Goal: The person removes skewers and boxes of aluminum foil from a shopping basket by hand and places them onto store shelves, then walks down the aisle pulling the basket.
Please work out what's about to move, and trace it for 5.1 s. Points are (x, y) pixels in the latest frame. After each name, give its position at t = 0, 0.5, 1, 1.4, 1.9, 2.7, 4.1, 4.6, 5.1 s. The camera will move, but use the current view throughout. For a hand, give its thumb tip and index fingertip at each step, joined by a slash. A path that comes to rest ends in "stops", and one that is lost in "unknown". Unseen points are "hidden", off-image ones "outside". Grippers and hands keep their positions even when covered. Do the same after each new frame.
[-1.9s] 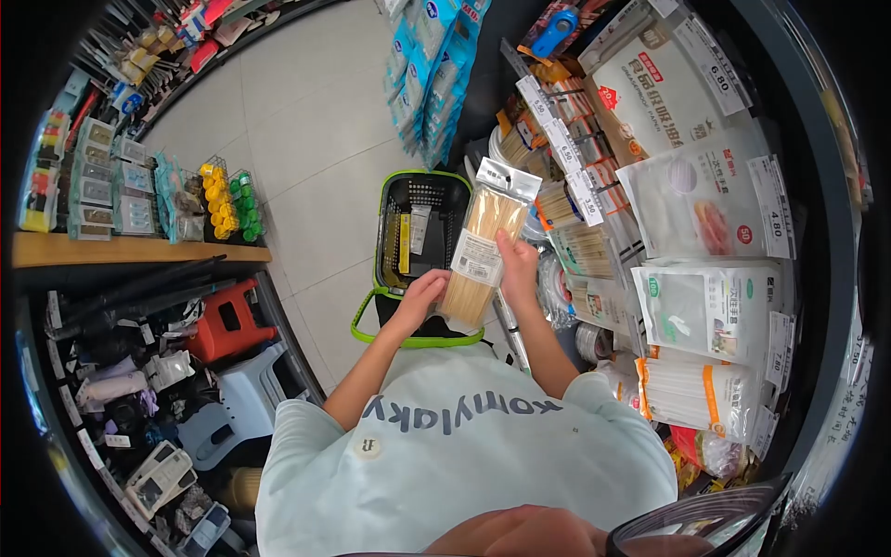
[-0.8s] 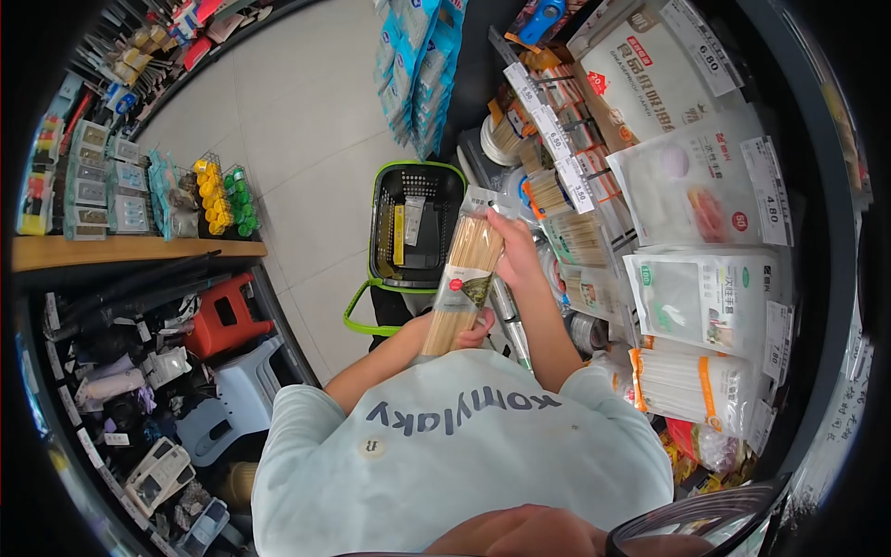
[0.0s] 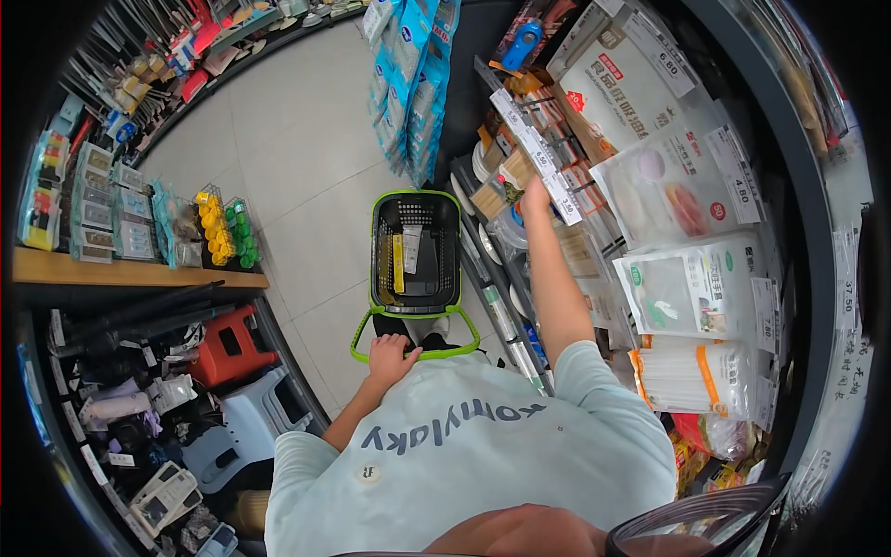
black shopping basket with green handle: (416, 253) (416, 253) (415, 254) (417, 253) (418, 253) (386, 237) (339, 193) (370, 209) (363, 206)
left hand: (420, 352)/(408, 347) (416, 341)/(404, 342) (413, 338)/(403, 340) (415, 338)/(407, 340) (417, 343)/(411, 347) (396, 345)/(391, 346) (370, 280)/(362, 285) (376, 315)/(396, 313) (363, 218)/(355, 208)
right hand: (542, 163)/(544, 161) (547, 155)/(538, 153) (459, 250)/(468, 248) (430, 346)/(438, 345) (436, 365)/(447, 353) (420, 347)/(431, 346) (400, 288)/(408, 294) (411, 252)/(415, 255) (404, 234)/(408, 228)

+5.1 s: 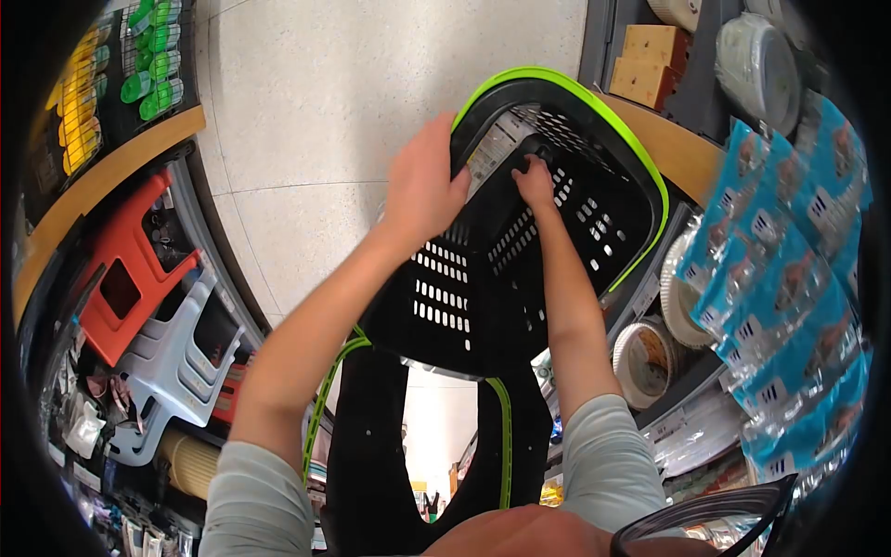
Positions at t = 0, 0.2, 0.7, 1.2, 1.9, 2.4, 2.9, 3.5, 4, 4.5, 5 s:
orange pack of bamboo skewers: (494, 150) (499, 151) (498, 154) (505, 227) outside outside outside outside outside outside outside
black shopping basket with green handle: (512, 223) (506, 199) (494, 189) (516, 332) outside outside outside outside outside outside outside
left hand: (462, 167)/(453, 114) (461, 168)/(452, 119) (462, 162)/(453, 118) (452, 292)/(448, 230) outside outside outside outside outside outside outside
right hand: (513, 171)/(526, 157) (521, 144)/(544, 138) (487, 134)/(489, 128) (516, 254)/(523, 237) outside outside outside outside outside outside (517, 491)/(511, 478)

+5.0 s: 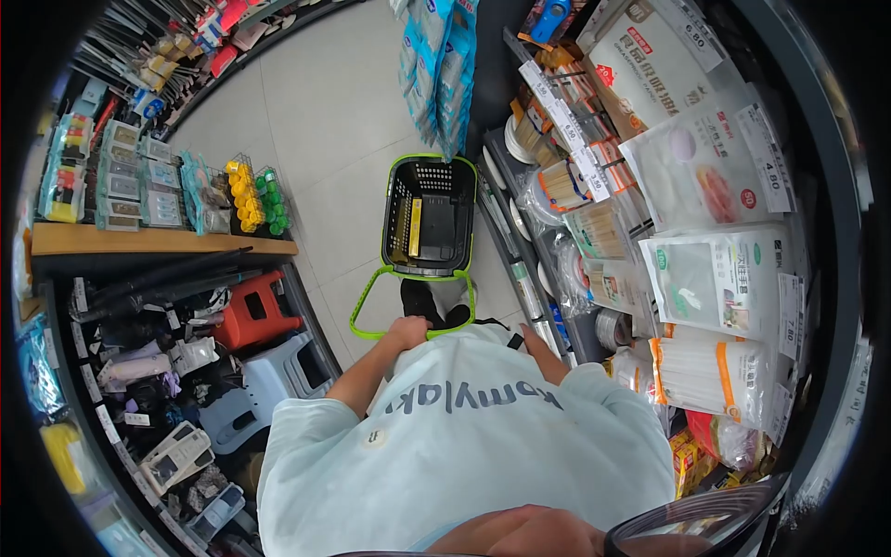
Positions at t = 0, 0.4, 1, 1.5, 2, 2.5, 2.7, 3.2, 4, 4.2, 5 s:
black shopping basket with green handle: (429, 216) (444, 220) (453, 244) (425, 306) (452, 388) (514, 441) (526, 465) (518, 493) (548, 494) (544, 482) (524, 436)
yellow Glad aluminum foil box: (415, 227) (415, 227) (415, 227) (415, 227) (415, 227) (415, 227) (415, 227) (415, 227) (415, 227) (415, 227) (509, 423)
left hand: (427, 341)/(429, 329) (439, 341)/(441, 329) (469, 354)/(469, 346) (435, 421)/(431, 412) (451, 463)/(449, 458) (514, 503)/(518, 496) (517, 510)/(521, 503) (511, 535)/(515, 532) (548, 546)/(550, 540) (548, 547)/(552, 540) (546, 521)/(559, 518)
right hand: (512, 327)/(507, 328) (534, 298)/(535, 299) (484, 340)/(488, 344) (474, 408)/(484, 404) (502, 447)/(515, 440) (560, 470)/(568, 463) (565, 478)/(572, 472) (556, 515)/(562, 512) (574, 528)/(585, 526) (567, 507)/(574, 507) (516, 429)/(516, 424)

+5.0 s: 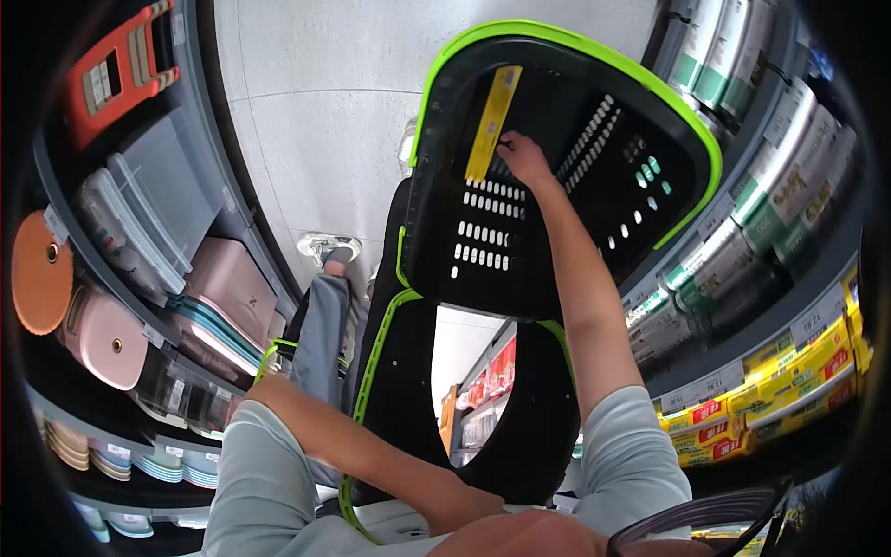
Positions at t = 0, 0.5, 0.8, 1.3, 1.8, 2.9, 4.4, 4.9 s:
black shopping basket with green handle: (557, 167) (583, 134) (587, 134) (681, 219) hidden hidden hidden hidden
yellow Glad aluminum foil box: (491, 123) (518, 145) (540, 165) (591, 218) hidden hidden hidden hidden
left hand: outside/(493, 549) (467, 496)/(497, 483) (488, 491)/(503, 466) (501, 554)/(496, 534) outside/(402, 546) unknown
right hand: (500, 147)/(503, 138) (524, 138)/(531, 120) (536, 153)/(544, 135) (563, 278)/(589, 233) outside unknown

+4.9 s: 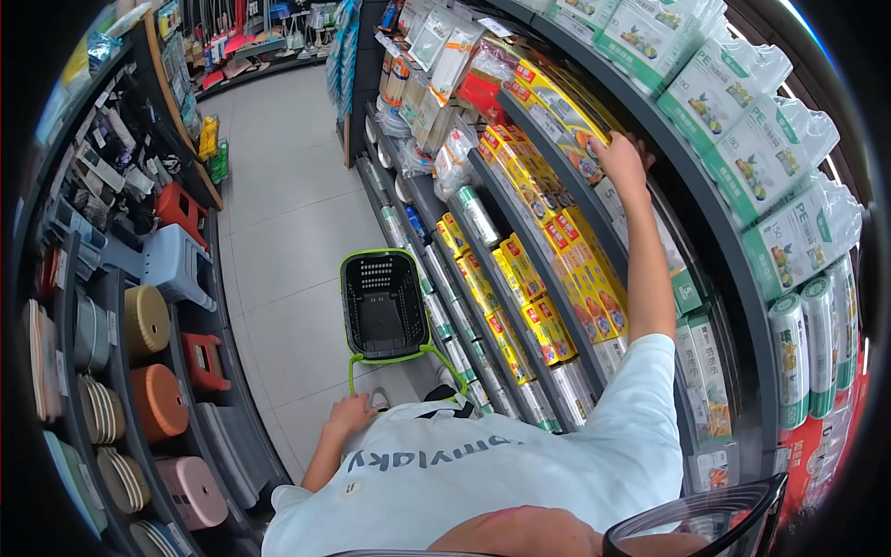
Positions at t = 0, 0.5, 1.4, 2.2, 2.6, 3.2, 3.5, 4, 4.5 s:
black shopping basket with green handle: (384, 305) (388, 303) (448, 284) (448, 284) (448, 284) (390, 291) (387, 279) (392, 240) (397, 221)
left hand: (375, 411)/(365, 401) (379, 410)/(371, 396) (258, 532)/(209, 547) (271, 546)/(349, 512) (389, 262)/(377, 231) (371, 406)/(369, 400) (367, 398)/(367, 393) (378, 351)/(374, 349) (363, 299)/(362, 303)
right hand: (596, 141)/(612, 145) (599, 147)/(607, 138) (744, 476)/(788, 424) (768, 437)/(772, 421) (602, 311)/(623, 287) (432, 391)/(434, 384) (429, 384)/(436, 381) (435, 340)/(439, 339) (438, 290)/(442, 287)

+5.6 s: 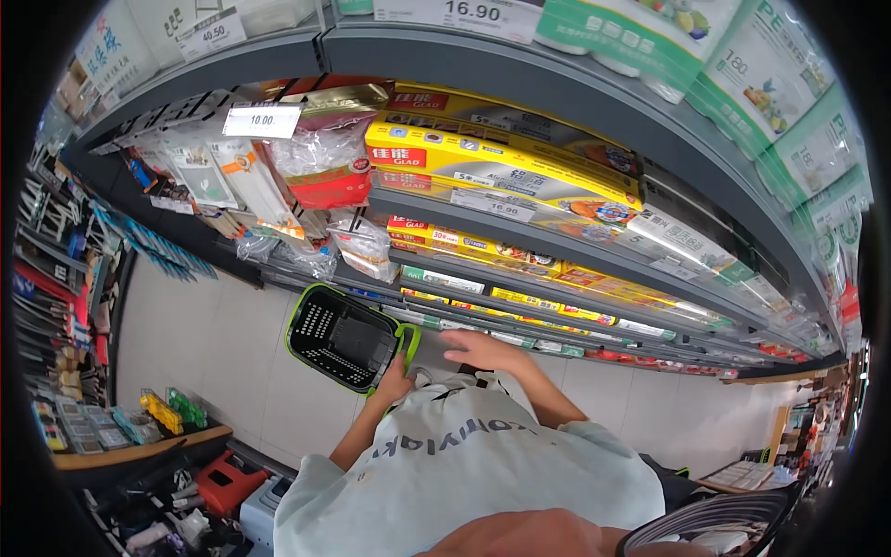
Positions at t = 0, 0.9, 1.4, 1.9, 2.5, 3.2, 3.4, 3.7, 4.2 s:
black shopping basket with green handle: (344, 338) (351, 369) stops
yellow Glad aluminum foil box: (508, 160) (524, 186) (445, 208) stops
yellow Glad aluminum foil box: (512, 118) (512, 118) (515, 117) (527, 106) (522, 107) (472, 198) (472, 202) (477, 198) (492, 199)
left hand: (414, 377)/(402, 352) (409, 112)/(393, 106) (408, 105)/(403, 109) (382, 94)/(390, 71) (355, 89)/(367, 79) (315, 220)/(271, 203) (312, 227)/(274, 227) (326, 231)/(292, 198) (335, 234)/(313, 167)
right hand: (448, 357)/(443, 337) (617, 216)/(643, 159) (623, 180)/(638, 154) (656, 159)/(664, 146) (673, 154)/(674, 141) (630, 254)/(664, 239) (630, 244)/(660, 251) (613, 248)/(651, 239) (621, 247)/(665, 217)

